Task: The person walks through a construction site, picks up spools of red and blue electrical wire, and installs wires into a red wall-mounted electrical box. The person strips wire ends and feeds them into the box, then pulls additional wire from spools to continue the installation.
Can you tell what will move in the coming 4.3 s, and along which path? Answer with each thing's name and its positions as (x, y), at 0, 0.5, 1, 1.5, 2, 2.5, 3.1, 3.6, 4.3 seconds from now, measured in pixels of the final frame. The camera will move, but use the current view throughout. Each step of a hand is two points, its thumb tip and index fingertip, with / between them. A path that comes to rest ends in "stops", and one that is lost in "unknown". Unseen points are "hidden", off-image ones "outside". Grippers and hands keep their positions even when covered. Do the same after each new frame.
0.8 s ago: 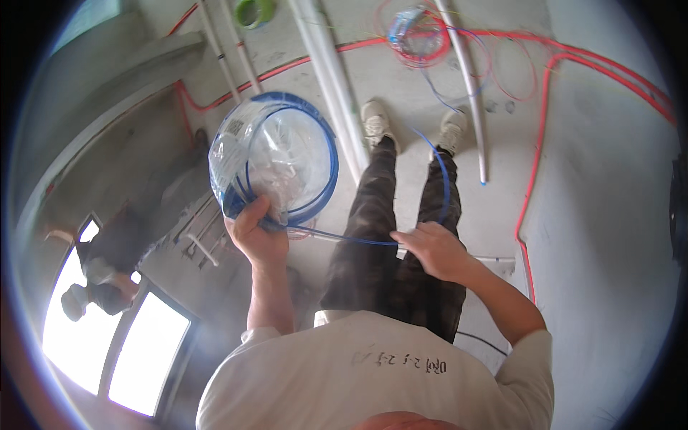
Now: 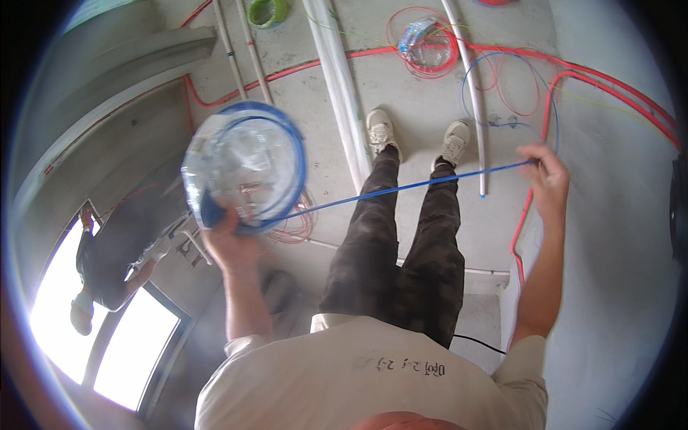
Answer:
blue wire coil in plastic wrap: (245, 169) (181, 164) (227, 133) (282, 115) (347, 133) (379, 168) (341, 183) (175, 178) (412, 143)
left hand: (228, 207)/(217, 192) (160, 225)/(162, 211) (220, 158)/(210, 143) (288, 161)/(273, 145) (341, 181)/(338, 168) (354, 197)/(350, 199) (296, 236)/(306, 220) (130, 222)/(143, 249) (392, 166)/(389, 159)
right hand: (524, 166)/(523, 157) (528, 211)/(527, 210) (591, 197)/(594, 200) (471, 245)/(475, 185) (417, 244)/(401, 197) (427, 215)/(426, 182) (399, 165)/(409, 142) (498, 230)/(494, 229) (410, 210)/(409, 188)

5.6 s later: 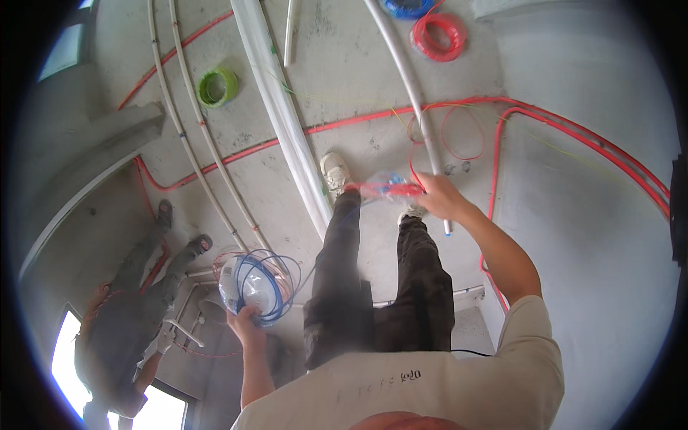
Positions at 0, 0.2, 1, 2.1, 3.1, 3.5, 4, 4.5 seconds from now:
blue wire coil in plastic wrap: (255, 286) (241, 301) outside hidden hidden hidden hidden hidden
red wire coil in plastic wrap: (389, 190) (405, 256) outside hidden hidden hidden hidden hidden
left hand: (251, 310)/(245, 299) (249, 328)/(242, 317) outside unknown
right hand: (416, 198)/(412, 179) (423, 294)/(425, 258) outside unknown

